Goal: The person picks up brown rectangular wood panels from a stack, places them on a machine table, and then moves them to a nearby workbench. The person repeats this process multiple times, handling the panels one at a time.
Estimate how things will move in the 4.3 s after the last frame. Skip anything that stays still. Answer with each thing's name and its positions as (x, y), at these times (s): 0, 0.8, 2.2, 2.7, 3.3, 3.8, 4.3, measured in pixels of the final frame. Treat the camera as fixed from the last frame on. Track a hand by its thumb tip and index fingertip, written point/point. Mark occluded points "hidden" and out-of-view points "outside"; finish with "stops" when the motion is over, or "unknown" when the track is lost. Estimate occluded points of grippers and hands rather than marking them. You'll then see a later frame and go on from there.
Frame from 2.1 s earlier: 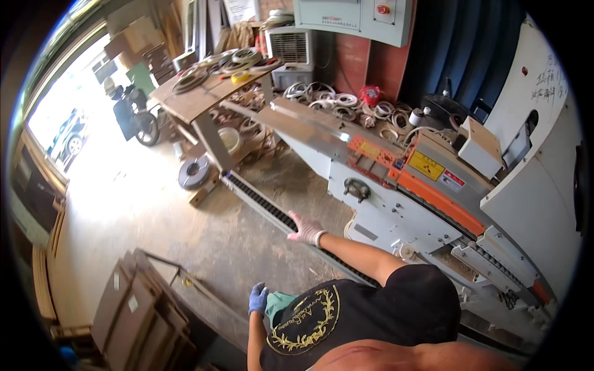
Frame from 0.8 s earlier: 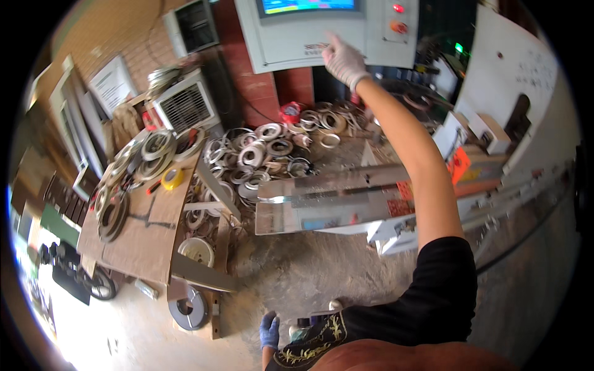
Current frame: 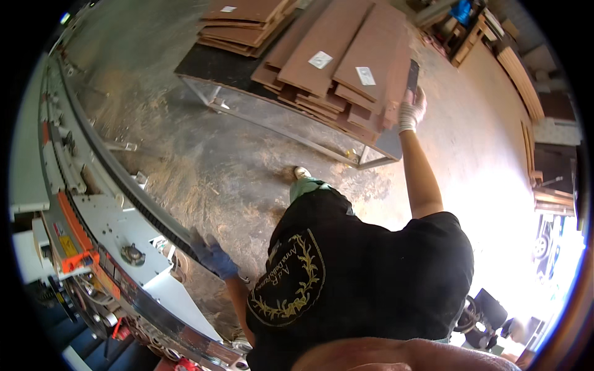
black-topped metal cart: (320, 162) (324, 66) (263, 98) (262, 86) (253, 85) (259, 81) (217, 85)
brown wood panel: (404, 165) (404, 165) (404, 165) (404, 165) (404, 165) (224, 20) (189, 58)
left hand: (208, 236)/(194, 231) (188, 198)/(169, 196) (187, 228)/(168, 224) (185, 225)/(166, 220) (182, 65)/(163, 62) (181, 71)/(189, 75) (154, 140)/(156, 135)
right hand: (408, 91)/(417, 86) (392, 144)/(387, 153) (269, 134)/(265, 146) (261, 124)/(259, 139) (250, 130)/(251, 137) (250, 128)/(254, 135) (264, 70)/(252, 88)

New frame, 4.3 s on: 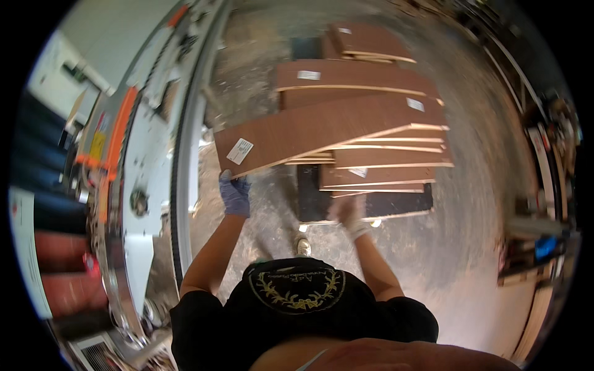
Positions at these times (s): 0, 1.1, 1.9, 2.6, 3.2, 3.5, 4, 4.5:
brown wood panel: (314, 130) (154, 182) (164, 77) stops
brown wood panel: (408, 113) (408, 113) (408, 113) (334, 154) (182, 191) (167, 187) (166, 166) (161, 64)
left hand: (225, 170)/(231, 164) (141, 192)/(145, 192) (153, 157)/(156, 153) (236, 164)/(239, 161) (146, 203)/(149, 204) (141, 195)/(145, 194) (141, 179)/(147, 173) (209, 140)/(209, 132)
right hand: (362, 194)/(340, 195) (200, 173)/(204, 169) (281, 126)/(288, 109) (403, 152)/(420, 157) (230, 171)/(231, 171) (203, 171)/(211, 167) (201, 151)/(205, 151) (317, 123)/(327, 107)

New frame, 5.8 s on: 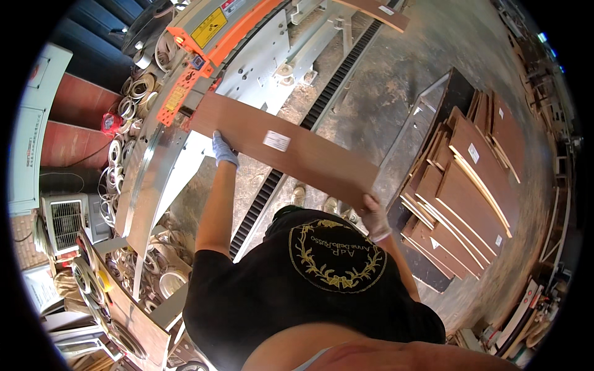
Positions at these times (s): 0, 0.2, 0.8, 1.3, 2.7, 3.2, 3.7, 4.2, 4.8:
brown wood panel: (283, 148) (262, 134) (275, 104) outside outside outside outside outside hidden
brown wood panel: (469, 209) (469, 209) (469, 209) (475, 208) (294, 154) (256, 122) (275, 97) (360, 20) (360, 20)
brown wood panel: hidden hidden hidden hidden (455, 209) (455, 209) (455, 209) (455, 209) (362, 167)
left hand: (216, 129)/(221, 128) (219, 121)/(221, 119) (227, 96)/(232, 97) (262, 105)/(256, 101) (216, 135)/(222, 133) (210, 109)/(215, 108) (219, 89)/(229, 85) (393, 170)/(392, 163) (261, 133)/(268, 130)
right hand: (369, 195)/(364, 188) (331, 179)/(326, 173) (336, 146)/(332, 140) (437, 191)/(448, 187) (379, 187)/(378, 182) (320, 155)/(322, 149) (332, 128)/(327, 122) (423, 211)/(424, 209) (437, 222)/(431, 211)

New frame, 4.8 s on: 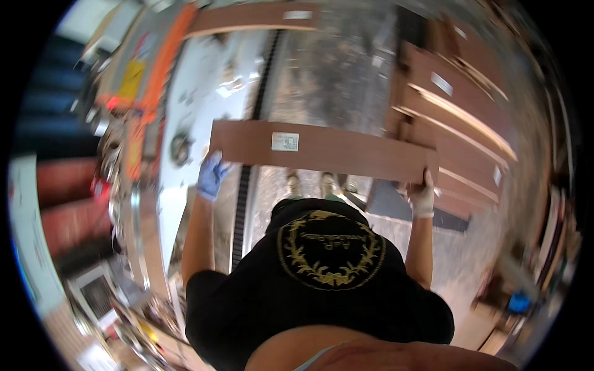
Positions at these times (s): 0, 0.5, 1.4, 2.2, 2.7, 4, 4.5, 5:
brown wood panel: (323, 148) (224, 148) (248, 96) (271, 15) (271, 15) (271, 15) (271, 15) hidden
brown wood panel: (459, 158) (459, 158) (459, 158) (455, 171) (277, 158) (235, 98) (244, 52) (244, 52)
brown wood panel: hidden hidden hidden hidden (447, 157) (447, 157) (452, 161) (293, 154)
left hand: (216, 156)/(222, 149) (171, 142)/(176, 139) (176, 106)/(181, 102) (400, 183)/(395, 170) (196, 166)/(199, 162) (173, 109)/(178, 110) (331, 141)/(332, 134) (215, 161)/(223, 156)
right hand: (430, 170)/(419, 161) (309, 162)/(302, 159) (310, 138)/(306, 135) (413, 174)/(405, 169) (381, 172)/(372, 164) (291, 136)/(287, 136) (409, 155)/(404, 154) (409, 168)/(401, 161)

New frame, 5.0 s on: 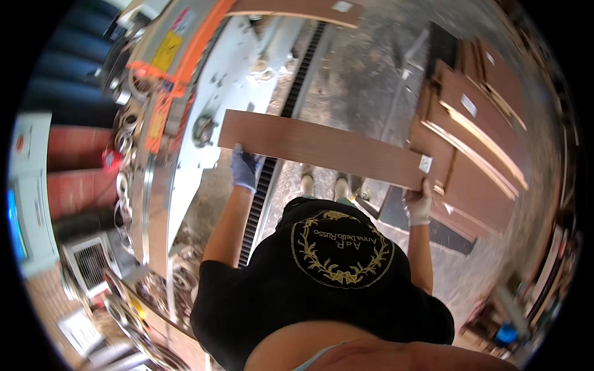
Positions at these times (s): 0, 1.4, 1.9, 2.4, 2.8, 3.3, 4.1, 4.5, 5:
brown wood panel: (325, 147) (316, 16) (316, 16) (316, 16) (316, 16) (316, 16) (316, 16) (316, 16) hidden
brown wood panel: (478, 121) (478, 121) (471, 126) (324, 131) (242, 142) (229, 134) (305, 13) stops
brown wood panel: hidden hidden hidden (481, 118) (481, 118) (481, 118) (490, 128) (493, 129) (357, 120)
left hand: (239, 145)/(247, 141) (200, 93)/(204, 97) (338, 130)/(336, 120) (234, 145)/(239, 139) (199, 141)/(203, 137) (190, 133)/(196, 128) (224, 115)/(225, 109) (285, 117)/(290, 110) (267, 140)/(268, 131)
right hand: (428, 182)/(421, 174) (381, 123)/(372, 122) (421, 127)/(414, 133) (426, 155)/(414, 146) (331, 179)/(320, 173) (303, 144)/(300, 141) (452, 118)/(444, 118) (441, 109)/(433, 106) (451, 144)/(439, 134)

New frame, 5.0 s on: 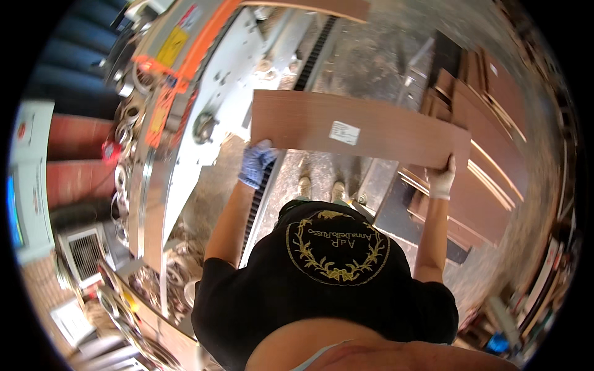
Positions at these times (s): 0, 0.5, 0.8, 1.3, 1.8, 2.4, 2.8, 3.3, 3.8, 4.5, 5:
brown wood panel: (360, 128) (255, 136) (251, 132) (277, 106) (325, 7) (325, 7) (325, 7) (325, 7) (325, 7) hidden hidden
brown wood panel: (487, 130) (487, 130) (487, 130) (487, 130) (493, 142) (467, 157) (375, 140) (274, 142) (258, 137) (287, 81) (287, 81)
brown wood panel: hidden hidden hidden hidden (468, 145) (468, 145) (468, 145) (468, 145) (468, 145) (468, 145) (484, 167)
left hand: (269, 140)/(271, 132) (201, 128)/(205, 125) (193, 126)/(200, 122) (202, 95)/(213, 91) (254, 110)/(248, 103) (354, 160)/(357, 147) (307, 142)/(303, 134) (224, 138)/(231, 135) (197, 125)/(202, 123) (211, 95)/(209, 95) (350, 156)/(348, 144)
right hand: (451, 157)/(441, 147) (321, 173)/(310, 172) (313, 173)/(307, 173) (318, 143)/(311, 146) (453, 118)/(464, 114) (439, 168)/(437, 162) (409, 163)/(406, 155) (361, 175)/(352, 168) (317, 175)/(310, 171) (399, 136)/(402, 132) (424, 131)/(438, 122)

